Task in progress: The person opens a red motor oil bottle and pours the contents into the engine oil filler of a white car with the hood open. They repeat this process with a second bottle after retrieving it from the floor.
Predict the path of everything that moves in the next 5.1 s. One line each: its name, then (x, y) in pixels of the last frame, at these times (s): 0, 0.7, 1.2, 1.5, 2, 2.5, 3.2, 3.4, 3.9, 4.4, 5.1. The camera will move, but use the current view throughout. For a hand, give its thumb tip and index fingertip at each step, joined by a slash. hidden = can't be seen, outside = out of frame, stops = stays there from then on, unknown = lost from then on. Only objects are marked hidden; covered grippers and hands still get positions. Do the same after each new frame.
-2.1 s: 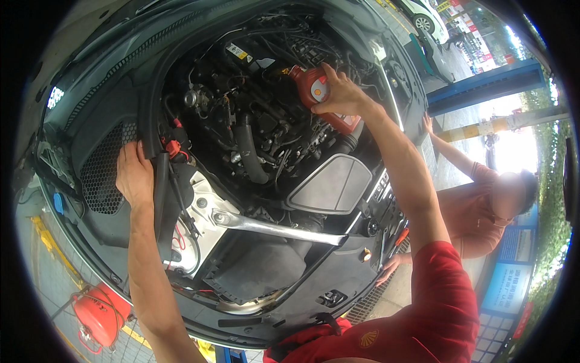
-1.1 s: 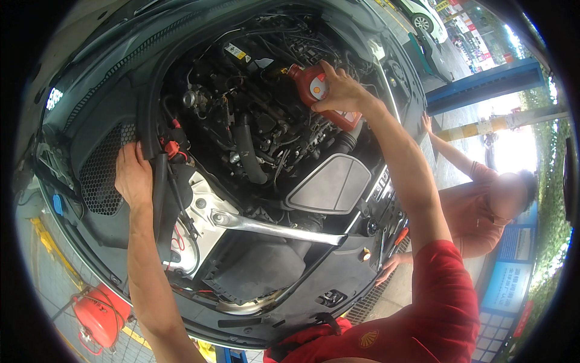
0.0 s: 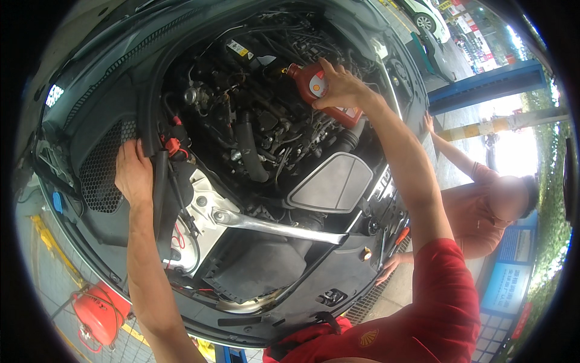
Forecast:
red motor oil bottle: (324, 93) (319, 92) (317, 92) (315, 91) (314, 90) (312, 86) (309, 67) (307, 61) (305, 50) (304, 43) (302, 41)
right hand: (318, 106)/(324, 59) (314, 106)/(317, 60) (311, 104)/(314, 59) (309, 104)/(311, 59) (308, 103)/(308, 59) (309, 99)/(304, 57) (315, 86)/(290, 46) (317, 81)/(285, 44) (316, 69)/(272, 41) (300, 60)/(266, 43) (300, 61)/(266, 45)

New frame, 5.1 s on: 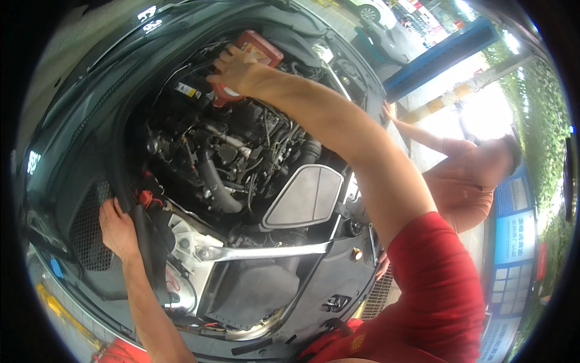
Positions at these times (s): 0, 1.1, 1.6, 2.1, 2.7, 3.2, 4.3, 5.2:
red motor oil bottle: (243, 67) (247, 63) (247, 62) (247, 61) (247, 76) (253, 99) (257, 104) (254, 97)
right hand: (245, 87)/(211, 80) (259, 82)/(212, 73) (261, 81)/(213, 71) (260, 81)/(213, 71) (259, 97)/(216, 79) (259, 117)/(235, 79) (254, 118)/(255, 70) (246, 111)/(268, 63)

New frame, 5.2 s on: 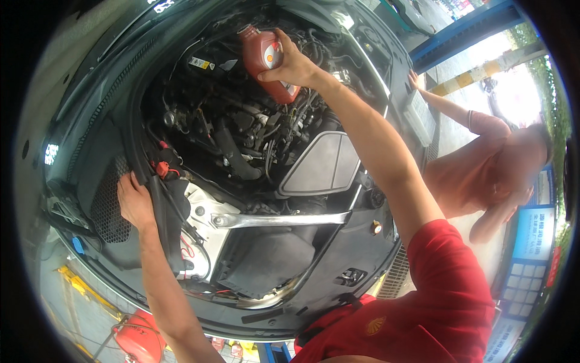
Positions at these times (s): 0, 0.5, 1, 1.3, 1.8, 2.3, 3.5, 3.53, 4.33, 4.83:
red motor oil bottle: (268, 64) (261, 82) (403, 322) (406, 355) outside outside outside outside outside outside
small red bottle cap: (377, 228) (377, 228) (377, 228) (368, 221) (388, 272) hidden (395, 349) (394, 349) (393, 349) (383, 335)
left hand: (134, 172)/(129, 174) (116, 175)/(112, 174) (335, 312)/(296, 305) (333, 338)/(302, 342) (341, 354)/(334, 362) outside outside outside outside (346, 362)/(350, 361)
right hand: (261, 78)/(281, 30) (288, 141)/(325, 58) (338, 322)/(348, 262) (357, 224)/(374, 214) (391, 275)/(376, 260) (407, 344)/(408, 347) (394, 348)/(381, 334) (395, 347)/(380, 334) (395, 347)/(384, 332) (382, 334)/(377, 324)

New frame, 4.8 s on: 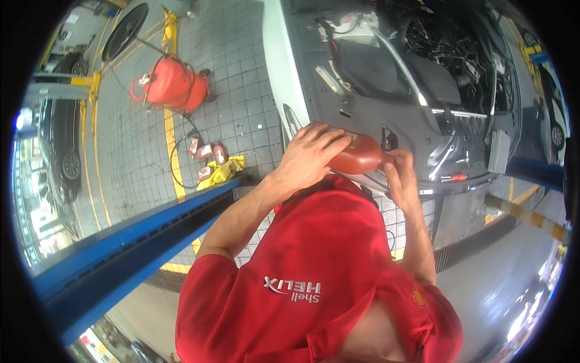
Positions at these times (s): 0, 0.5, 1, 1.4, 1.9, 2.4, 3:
red motor oil bottle: (350, 152) (243, 136) (258, 115) (240, 116) (238, 129) (263, 101) (263, 101)
small red bottle cap: (388, 161) (316, 138) (263, 125) (269, 131) (244, 133) hidden hidden
left hand: (325, 163)/(347, 138) (278, 161)/(281, 142) (235, 149)/(233, 133) (240, 154)/(240, 137) (234, 170)/(227, 162) (273, 170)/(270, 164) (275, 164)/(271, 158)
right hand: (388, 160)/(392, 151) (366, 136)/(356, 137) (366, 144)/(353, 151) (371, 164)/(365, 167) (366, 185)/(368, 186) (369, 199)/(368, 198) (371, 228)/(366, 221)

